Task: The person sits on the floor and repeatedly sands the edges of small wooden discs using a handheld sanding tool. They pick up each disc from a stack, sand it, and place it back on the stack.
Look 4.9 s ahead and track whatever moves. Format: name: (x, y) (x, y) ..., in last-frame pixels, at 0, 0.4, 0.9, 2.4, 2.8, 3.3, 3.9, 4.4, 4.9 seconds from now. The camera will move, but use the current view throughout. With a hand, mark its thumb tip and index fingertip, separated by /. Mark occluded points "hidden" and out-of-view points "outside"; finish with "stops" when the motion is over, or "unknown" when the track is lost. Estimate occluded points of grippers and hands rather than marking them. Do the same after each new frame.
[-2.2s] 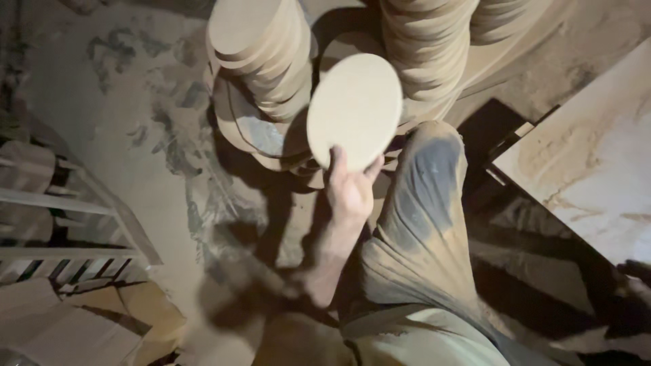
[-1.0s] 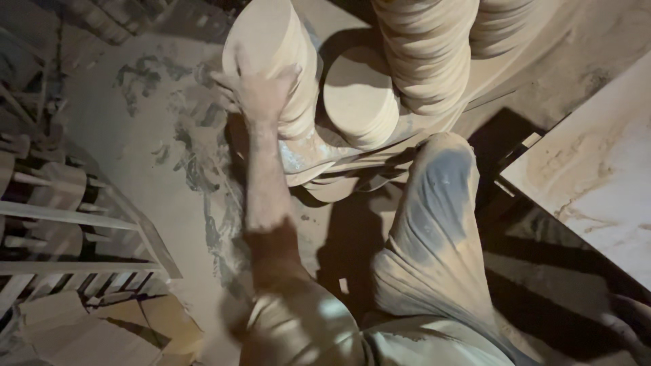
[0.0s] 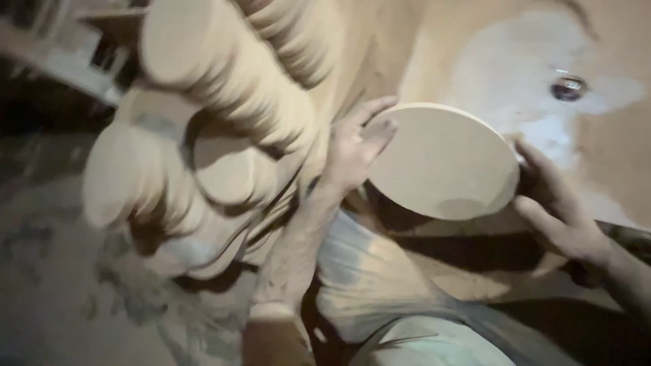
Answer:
oval wooden disc with printed marking: (440, 161) (537, 150) (524, 155) (561, 133) (568, 129) (568, 126) (563, 116) (564, 105) (554, 97)
left hand: (391, 124)/(391, 104) (488, 149)/(490, 86) (487, 143)/(483, 93) (476, 181)/(526, 113) (481, 175)/(532, 111) (480, 178)/(529, 109) (498, 177)/(526, 101) (521, 166)/(513, 91) (532, 155)/(499, 91)
right hand: (517, 200)/(520, 146) (574, 183)/(544, 184) (553, 202)/(526, 206) (523, 206)/(550, 171) (521, 204)/(551, 170) (538, 197)/(556, 157) (559, 190)/(560, 163) (552, 185)/(552, 152) (553, 176)/(556, 135)

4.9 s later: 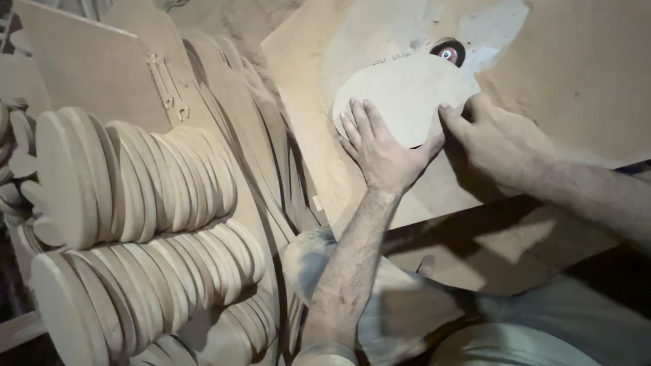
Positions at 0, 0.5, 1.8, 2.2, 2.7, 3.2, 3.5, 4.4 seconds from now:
oval wooden disc with printed marking: (405, 102) (399, 98) (398, 104) (393, 97) (386, 96) (386, 88) (388, 85) (412, 109)
left hand: (439, 137)/(363, 101) (412, 140)/(369, 97) (425, 139)/(378, 109) (393, 156)/(369, 84) (404, 151)/(359, 98) (419, 133)/(357, 91) (419, 127)/(360, 87) (399, 168)/(381, 106)
right hand: (471, 148)/(445, 107) (386, 98)/(385, 81) (376, 70)/(380, 59) (380, 75)/(378, 66) (366, 73)/(362, 63) (370, 45)/(362, 38) (376, 35)/(368, 28) (383, 77)/(381, 72)

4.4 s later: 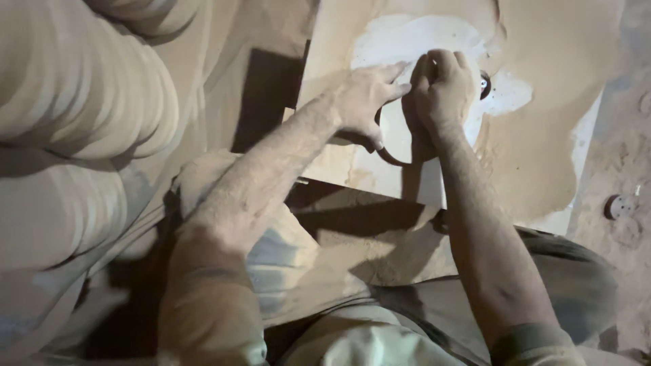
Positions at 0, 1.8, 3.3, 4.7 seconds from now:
oval wooden disc with printed marking: (427, 108) (437, 59) (433, 73) (424, 88)
left hand: (377, 147)/(407, 85) (413, 107)/(418, 47) (399, 106)/(421, 24) (418, 147)/(394, 80)
right hand: (427, 62)/(428, 57) (448, 10)/(454, 8) (418, 49)/(419, 47) (425, 55)/(429, 57)

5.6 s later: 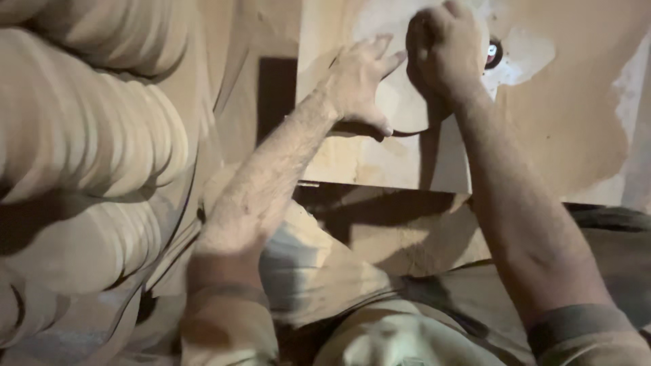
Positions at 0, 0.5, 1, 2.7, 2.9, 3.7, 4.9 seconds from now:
oval wooden disc with printed marking: (427, 69) (430, 71) (442, 44) (425, 58) (437, 47) (445, 38) (453, 54)
left hand: (385, 131)/(401, 52) (417, 122)/(406, 40) (425, 95)/(418, 19) (428, 83)/(406, 30) (428, 84)/(404, 17) (411, 90)/(423, 12) (437, 113)/(413, 57)

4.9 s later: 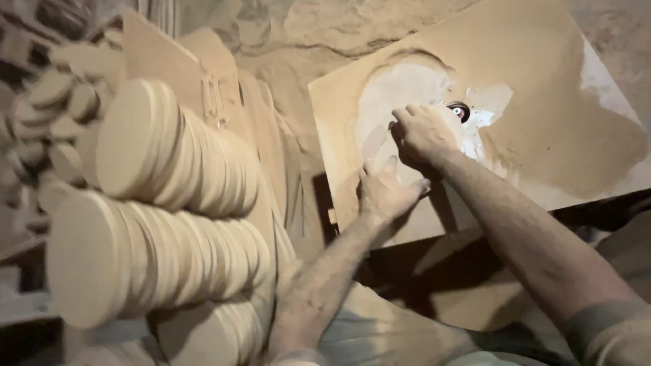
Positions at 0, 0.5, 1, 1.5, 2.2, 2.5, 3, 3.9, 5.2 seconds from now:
oval wooden disc with printed marking: (417, 147) (418, 166) (415, 159) (421, 145) (416, 156) (413, 153) (408, 151) (401, 148) (421, 291)
left hand: (424, 187)/(393, 158) (406, 184)/(396, 140) (416, 177)/(396, 168) (414, 163)/(398, 152) (407, 197)/(388, 157) (399, 195)/(384, 146) (394, 183)/(370, 148) (412, 186)/(376, 151) (404, 312)/(390, 300)

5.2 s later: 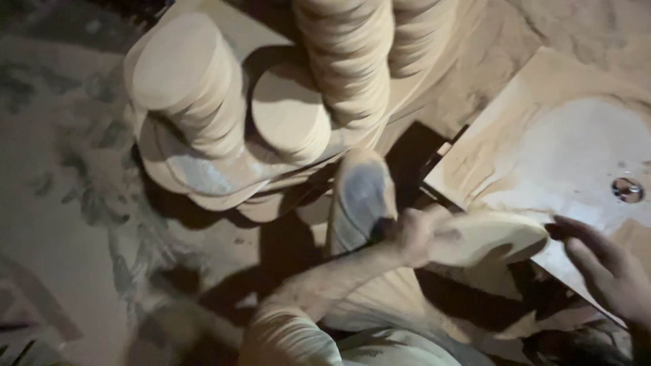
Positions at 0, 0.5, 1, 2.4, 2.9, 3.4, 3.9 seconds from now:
oval wooden disc with printed marking: (486, 239) (290, 124) (297, 90) stops
oval wooden disc: (175, 61) (175, 61) (175, 61) (214, 90) (500, 164) (626, 199) (596, 178)
left hand: (457, 237)/(448, 221) (260, 151)/(262, 140) (269, 113)/(265, 116) (232, 133)/(200, 125) (379, 160)/(400, 122) (558, 167)/(566, 131) (526, 213)/(570, 134)
right hand: (565, 242)/(553, 228) (505, 297)/(514, 276) (512, 307)/(510, 284) (534, 331)/(513, 307) (529, 269)/(576, 237) (598, 261)/(623, 240) (579, 238)/(554, 220)

